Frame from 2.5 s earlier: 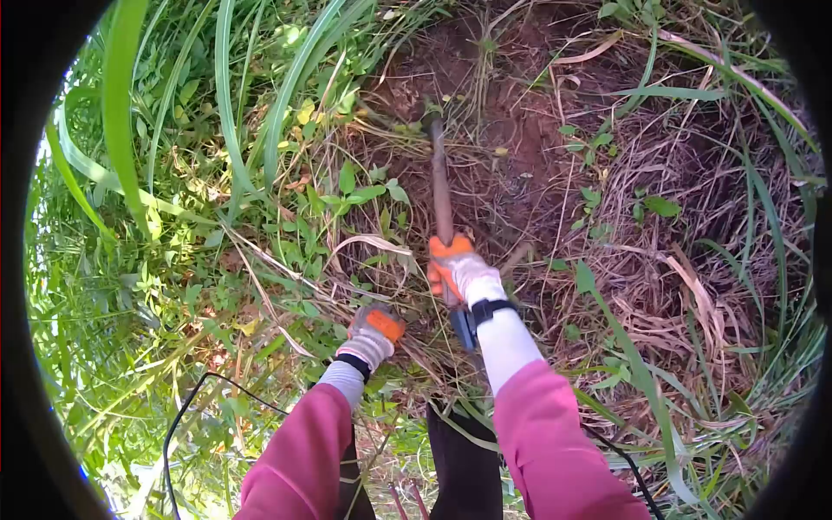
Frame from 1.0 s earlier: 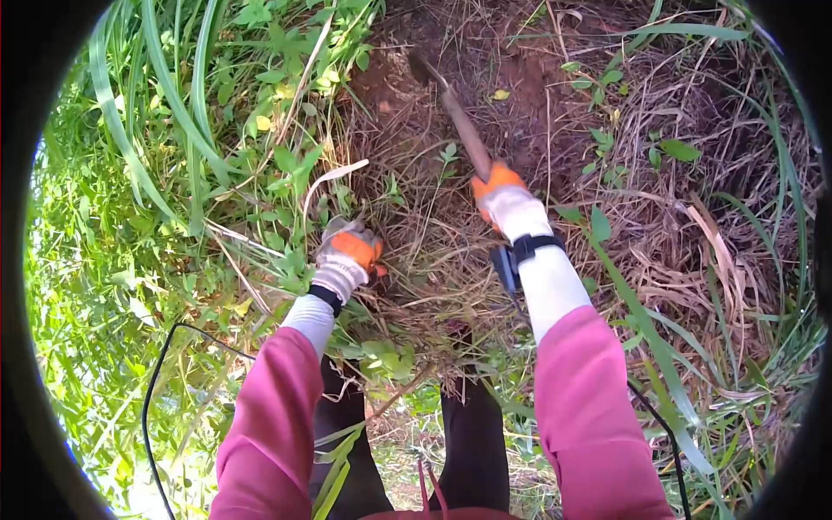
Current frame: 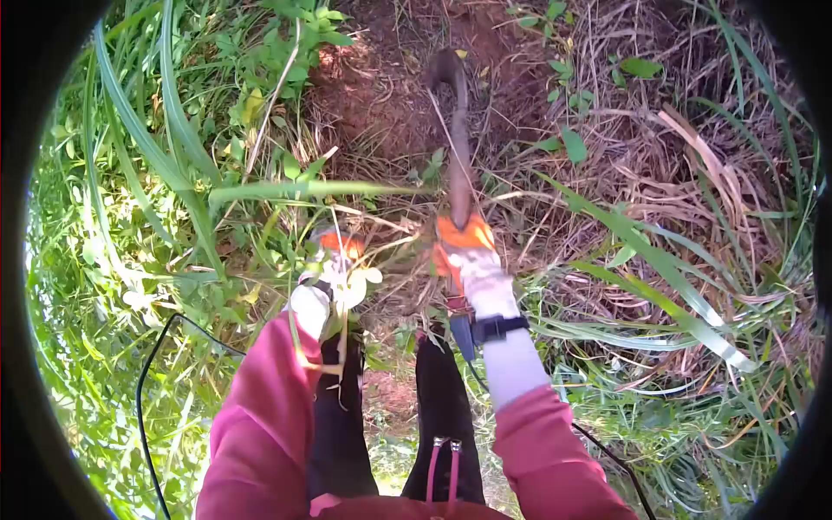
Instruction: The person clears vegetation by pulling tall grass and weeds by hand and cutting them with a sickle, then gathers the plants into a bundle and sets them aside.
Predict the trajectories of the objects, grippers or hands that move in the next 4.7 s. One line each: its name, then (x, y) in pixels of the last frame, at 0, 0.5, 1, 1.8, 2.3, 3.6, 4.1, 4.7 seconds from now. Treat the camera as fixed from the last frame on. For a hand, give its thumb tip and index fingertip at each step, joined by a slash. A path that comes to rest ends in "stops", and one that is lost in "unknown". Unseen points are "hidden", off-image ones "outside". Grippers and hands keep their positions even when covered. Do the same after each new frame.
sickle with wooden handle: (458, 136) (487, 298) (501, 289) (563, 374) (475, 362) (553, 352) (661, 355) (553, 361)
bundle of dry grass and leafy weeds: (370, 253) (425, 263) (435, 301) (431, 319) (450, 324) (421, 325) (399, 309) (390, 299)
left hand: (343, 278)/(335, 275) (443, 309)/(438, 241) (455, 331)/(447, 293) (441, 329)/(427, 310) (453, 279)/(462, 234) (442, 365)/(434, 361) (416, 353)/(410, 347) (431, 351)/(434, 336)
right hand: (443, 237)/(449, 237) (481, 388)/(487, 390) (503, 405)/(517, 385) (545, 436)/(556, 434) (481, 432)/(492, 426) (554, 410)/(564, 402) (618, 359)/(626, 346) (539, 411)/(550, 406)

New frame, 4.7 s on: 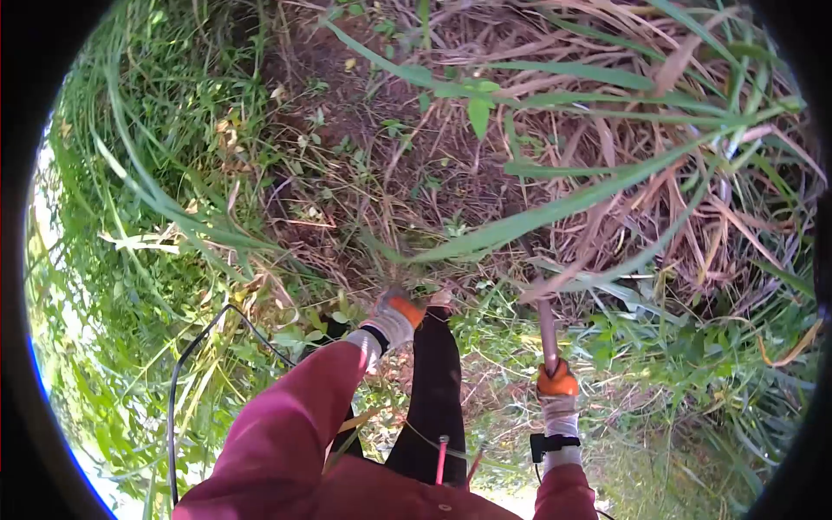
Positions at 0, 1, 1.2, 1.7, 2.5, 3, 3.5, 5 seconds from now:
sickle with wooden handle: (543, 305) (327, 245) (329, 291) (316, 220) (239, 281) outside hidden hidden
bundle of dry grass and leafy weeds: (358, 279) (292, 267) (301, 268) (277, 258) (230, 250) (256, 361) hidden outside
left hand: (410, 320)/(410, 306) (265, 272)/(280, 255) (264, 269)/(285, 258) (258, 263)/(269, 253) (264, 259)/(274, 246) (405, 380)/(421, 350) unknown
right hand: (539, 366)/(554, 360) (332, 312)/(345, 315) (331, 386)/(345, 385) (324, 306)/(340, 308) (268, 344)/(269, 349) outside outside outside

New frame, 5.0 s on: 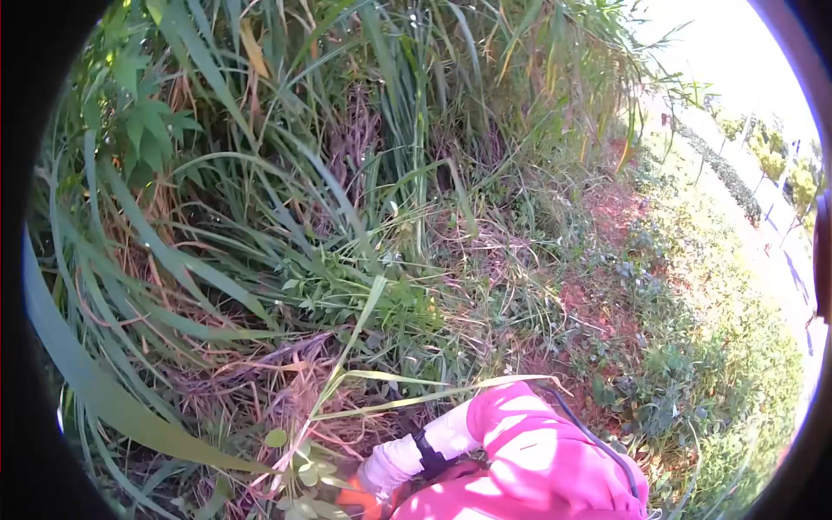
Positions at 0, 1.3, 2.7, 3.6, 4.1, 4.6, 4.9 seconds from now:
sickle with wooden handle: hidden (294, 362) hidden (268, 332) (291, 341) (286, 350) (287, 503)
bundle of dry grass and leafy weeds: (306, 461) (197, 418) (103, 409) (141, 377) (121, 430) (171, 498) (171, 498)
left hand: (246, 499)/(228, 496) (242, 392)/(242, 384) (132, 364)/(125, 348) (190, 381)/(188, 380) (159, 399)/(152, 397) outside outside
right hand: (366, 511)/(352, 501) (323, 395)/(332, 383) (312, 399)/(320, 388) (300, 385)/(303, 384) (303, 373)/(309, 367) (353, 367)/(342, 353) (244, 437)/(239, 431)

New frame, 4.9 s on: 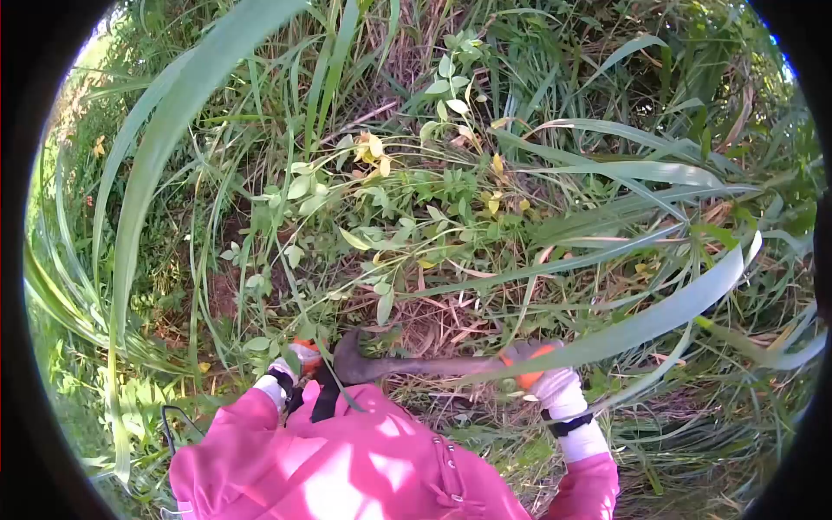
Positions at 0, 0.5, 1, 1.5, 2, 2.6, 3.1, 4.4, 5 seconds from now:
sickle with wooden handle: (416, 367) (539, 137) (580, 197) (571, 168) (391, 342) (368, 382) (237, 324) (360, 370) (285, 389)
bundle of dry grass and leafy weeds: (429, 195) (467, 102) (575, 90) (559, 96) (375, 143) stops
left hand: (322, 346)/(323, 347) (290, 345)/(291, 350) (301, 324)/(301, 322) (290, 374)/(280, 374) (154, 417)/(139, 397) (205, 477)/(202, 478) (204, 480)/(204, 483) (197, 467)/(194, 465) (181, 470)/(180, 471)
right hand: (512, 359)/(512, 346) (594, 177)/(602, 174) (578, 225)/(586, 222) (579, 240)/(594, 231) (450, 389)/(458, 369) (426, 414)/(431, 393) (296, 342)/(296, 317) (388, 402)/(397, 399) (283, 413)/(283, 412)

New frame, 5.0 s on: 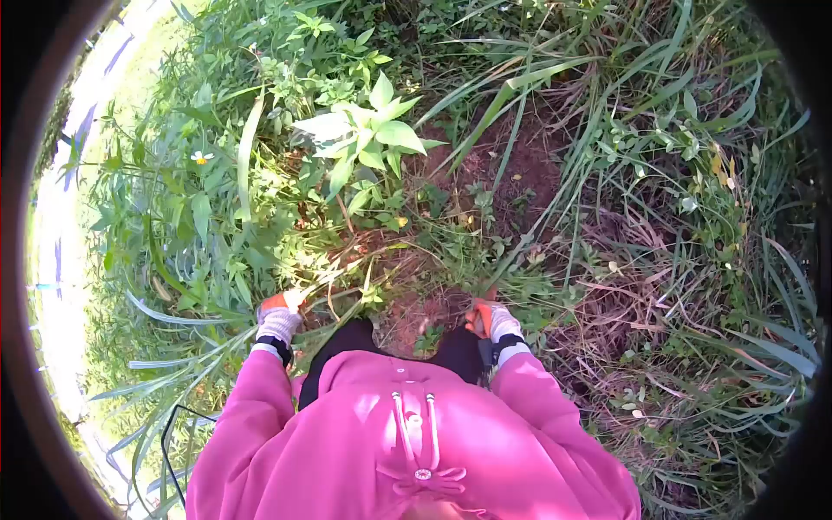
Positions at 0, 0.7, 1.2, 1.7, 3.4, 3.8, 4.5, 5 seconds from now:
sickle with wooden handle: (494, 289) (469, 304) (497, 317) (468, 325) (485, 120) (449, 197) (416, 210) (432, 165)
bunch of green leafy weeds: (358, 208) (358, 208) (358, 208) (395, 248) (302, 192) (284, 223) (297, 249) (305, 250)
left hand: (299, 302)/(294, 302) (353, 290)/(346, 270) (466, 231)/(473, 188) (433, 263)/(432, 259) (367, 194)/(358, 188) (310, 224)/(310, 222) (328, 253)/(326, 253) (340, 263)/(336, 265)
right hand: (476, 308)/(474, 306) (459, 351)/(457, 348) (497, 365)/(491, 369) (473, 393)/(465, 388) (461, 159)/(462, 162) (444, 247)/(444, 250) (425, 254)/(428, 256) (451, 206)/(455, 208)

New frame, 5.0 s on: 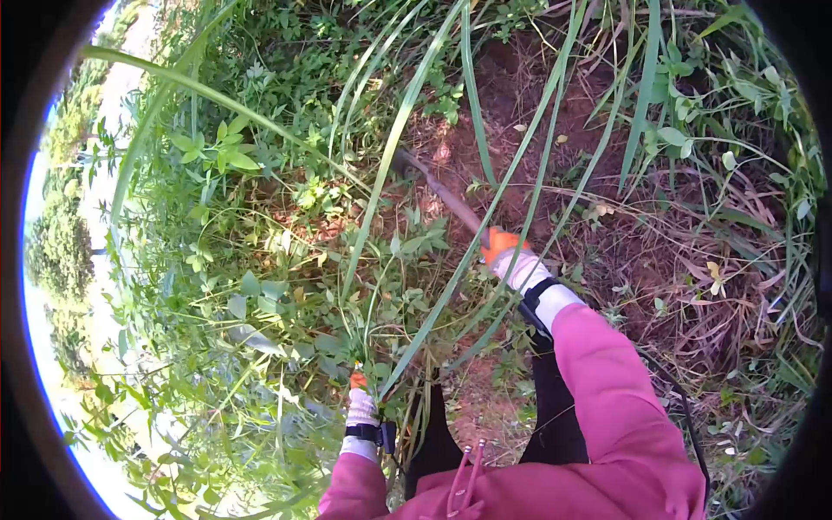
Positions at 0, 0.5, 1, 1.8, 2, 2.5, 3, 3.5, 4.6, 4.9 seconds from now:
sickle with wooden handle: (442, 192) (555, 249) (531, 366) (585, 391) (610, 316) (566, 301) (503, 385) (526, 343) (625, 451) hidden
bunch of green leafy weeds: (338, 331) (351, 338) (338, 315) (424, 345) (449, 342) (465, 343) (456, 326) (455, 334) (606, 397) hidden
left hand: (370, 366)/(368, 366) (370, 371)/(367, 372) (354, 353)/(351, 355) (420, 403)/(421, 395) (445, 400)/(444, 393) (461, 388)/(462, 381) (452, 368)/(462, 354) (437, 378)/(442, 369) (607, 397)/(590, 374) unknown
right hand: (486, 244)/(494, 241) (601, 287)/(605, 286) (542, 440)/(561, 430) (552, 451)/(555, 449) (595, 377)/(605, 374) (541, 350)/(550, 351) (481, 439)/(492, 439) (495, 394)/(507, 395) outside/(597, 515) unknown

